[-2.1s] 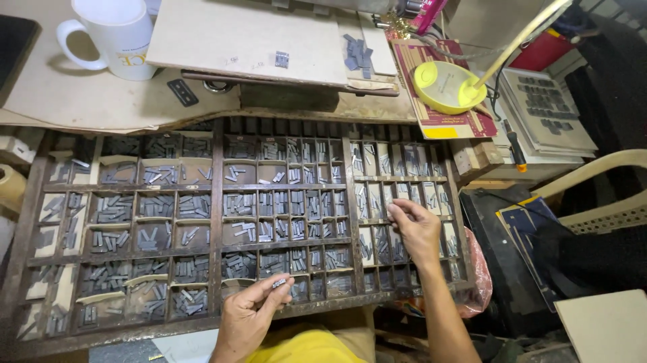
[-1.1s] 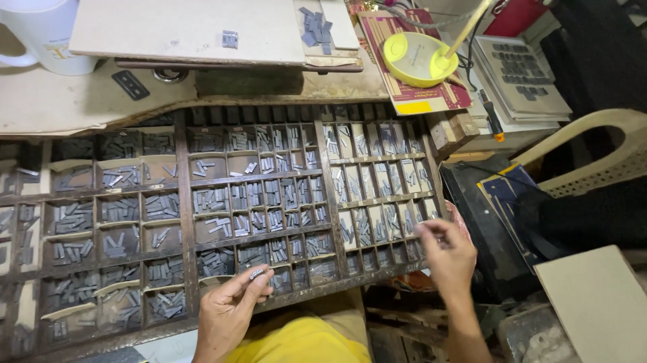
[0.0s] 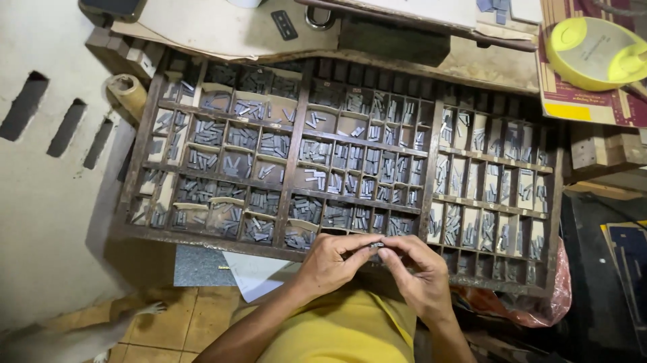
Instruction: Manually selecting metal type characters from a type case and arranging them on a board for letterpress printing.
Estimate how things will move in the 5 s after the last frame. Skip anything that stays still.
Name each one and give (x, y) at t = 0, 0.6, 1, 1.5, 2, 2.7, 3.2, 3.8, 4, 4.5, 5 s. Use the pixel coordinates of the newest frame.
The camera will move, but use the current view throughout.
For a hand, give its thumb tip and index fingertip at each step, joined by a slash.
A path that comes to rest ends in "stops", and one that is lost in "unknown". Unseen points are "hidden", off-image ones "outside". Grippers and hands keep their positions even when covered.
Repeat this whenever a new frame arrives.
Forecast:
small row of metal type: (375, 246) (364, 240) (362, 238) (344, 269) (296, 277) (330, 247) (333, 252) (327, 231) (314, 217) stops
single metal type piece: hidden hidden hidden hidden hidden hidden hidden hidden hidden (511, 145) (477, 169)
left hand: (373, 251)/(381, 235) (369, 247)/(375, 238) (368, 245)/(372, 237) (342, 276)/(355, 262) (283, 288)/(312, 261) (327, 254)/(334, 236) (333, 258)/(339, 239) (326, 241)/(332, 226) (318, 225)/(321, 209) stops
right hand: (383, 256)/(381, 239) (415, 248)/(412, 244) (444, 234)/(444, 229) (373, 214)/(373, 206) (170, 190)/(168, 186) (339, 257)/(334, 240) (338, 259)/(333, 248) (447, 196)/(443, 201) (505, 152)/(502, 151) (511, 146)/(513, 142) (476, 178)/(478, 168)

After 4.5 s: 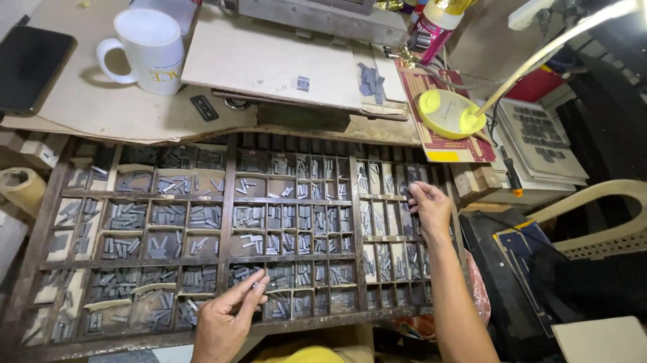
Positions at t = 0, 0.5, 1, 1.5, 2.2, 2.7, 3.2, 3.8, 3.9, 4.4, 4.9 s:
small row of metal type: (258, 284) (256, 286) (252, 279) (254, 285) (310, 291) (305, 297) (303, 296) (296, 292) stops
single metal type piece: (410, 187) (389, 210) (374, 251) (436, 230) hidden hidden hidden hidden hidden hidden hidden
single metal type piece: hidden hidden hidden hidden hidden hidden hidden (425, 199) (407, 228) (383, 266) (384, 255)
left hand: (261, 292)/(261, 271) (261, 294)/(262, 274) (261, 288)/(259, 270) (261, 292)/(263, 277) (308, 298)/(314, 280) (306, 306)/(308, 283) (304, 303)/(311, 290) (297, 298)/(304, 282) stops
right hand: (411, 187)/(412, 184) (390, 218)/(390, 209) (377, 260)/(394, 233) (436, 234)/(435, 229) (324, 298)/(319, 283) (309, 306)/(305, 291) (357, 263)/(354, 268) (425, 203)/(426, 198) (407, 231)/(414, 218) (387, 275)/(402, 253) (385, 260)/(384, 251)

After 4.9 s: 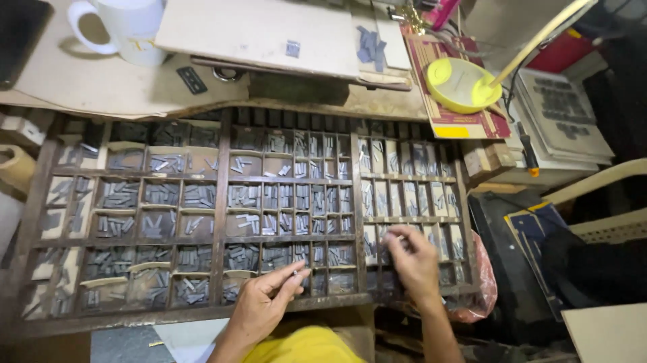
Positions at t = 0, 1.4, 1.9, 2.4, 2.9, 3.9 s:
small row of metal type: (297, 271) (303, 287) (329, 265) (312, 189) (280, 51) (296, 300)
left hand: (298, 280)/(306, 262) (292, 292)/(295, 282) (61, 305)/(58, 307) (100, 293)/(78, 279) (192, 264)/(175, 242) (294, 311)/(297, 294)
right hand: (388, 239)/(388, 230) (314, 285)/(310, 279) (332, 267)/(328, 262) (337, 150)/(337, 135) (283, 62)/(286, 71) (305, 312)/(301, 294)

